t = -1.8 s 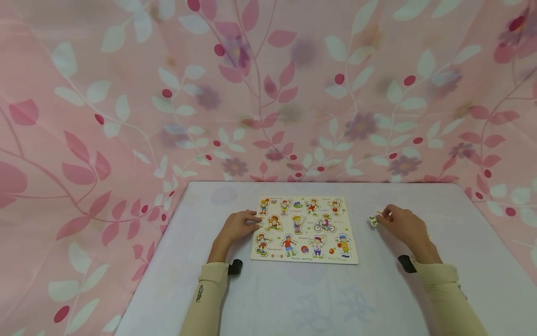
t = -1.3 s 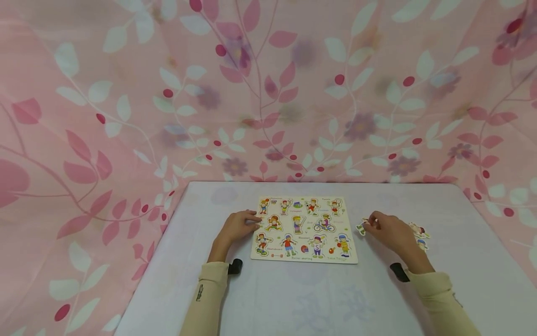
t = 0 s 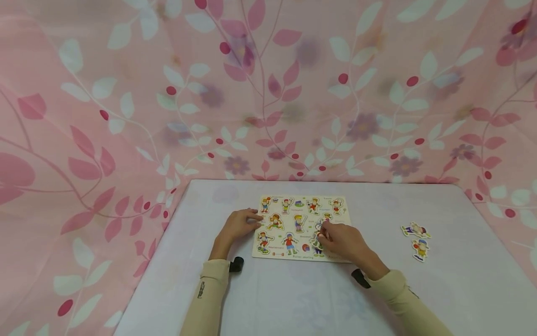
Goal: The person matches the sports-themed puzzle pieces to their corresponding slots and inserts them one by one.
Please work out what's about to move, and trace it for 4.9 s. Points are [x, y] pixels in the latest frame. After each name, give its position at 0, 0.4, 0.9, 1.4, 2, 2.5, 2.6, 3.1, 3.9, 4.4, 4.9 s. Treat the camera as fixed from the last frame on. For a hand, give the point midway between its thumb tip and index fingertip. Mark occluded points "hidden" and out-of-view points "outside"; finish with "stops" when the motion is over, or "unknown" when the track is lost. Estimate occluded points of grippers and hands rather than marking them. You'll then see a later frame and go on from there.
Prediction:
puzzle piece of child in red shirt and blue trousers: [320, 239] [306, 241] [292, 242] stops
right hand: [320, 240] [305, 241] [294, 242] [289, 245] [290, 243] [306, 240] [310, 241] [338, 236] [391, 232] [410, 230] [417, 235]

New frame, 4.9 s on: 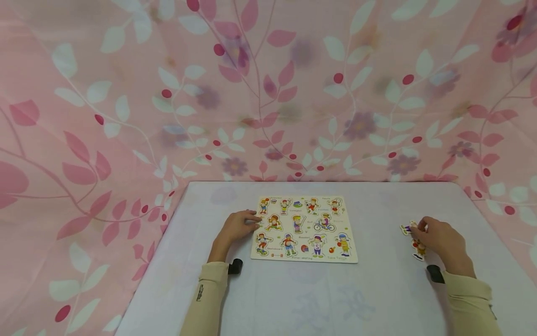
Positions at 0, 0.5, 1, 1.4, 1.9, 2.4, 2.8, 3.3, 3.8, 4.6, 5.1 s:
puzzle piece of child in purple shorts: [414, 230] [410, 226] [401, 225] [389, 228] [366, 232] [346, 235] [332, 239] [318, 243] stops
right hand: [416, 234] [415, 232] [407, 231] [393, 232] [369, 235] [349, 236] [333, 241] [321, 246] [318, 248] [335, 243] [362, 242]

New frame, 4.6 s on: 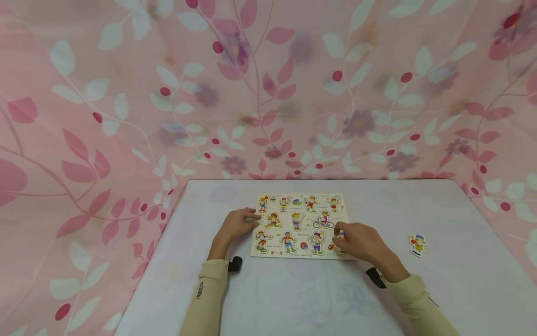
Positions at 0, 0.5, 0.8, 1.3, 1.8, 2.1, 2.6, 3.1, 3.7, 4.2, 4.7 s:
puzzle piece of basketball player in yellow: [417, 245] [417, 245] [417, 245] [417, 245] [417, 243] [417, 243] [414, 240] [412, 238] [378, 237] [356, 237] [342, 240]
right hand: [335, 240] [361, 239] [377, 239] [406, 243] [420, 247] [420, 246] [419, 245] [415, 242] [381, 242] [357, 241] [345, 243]

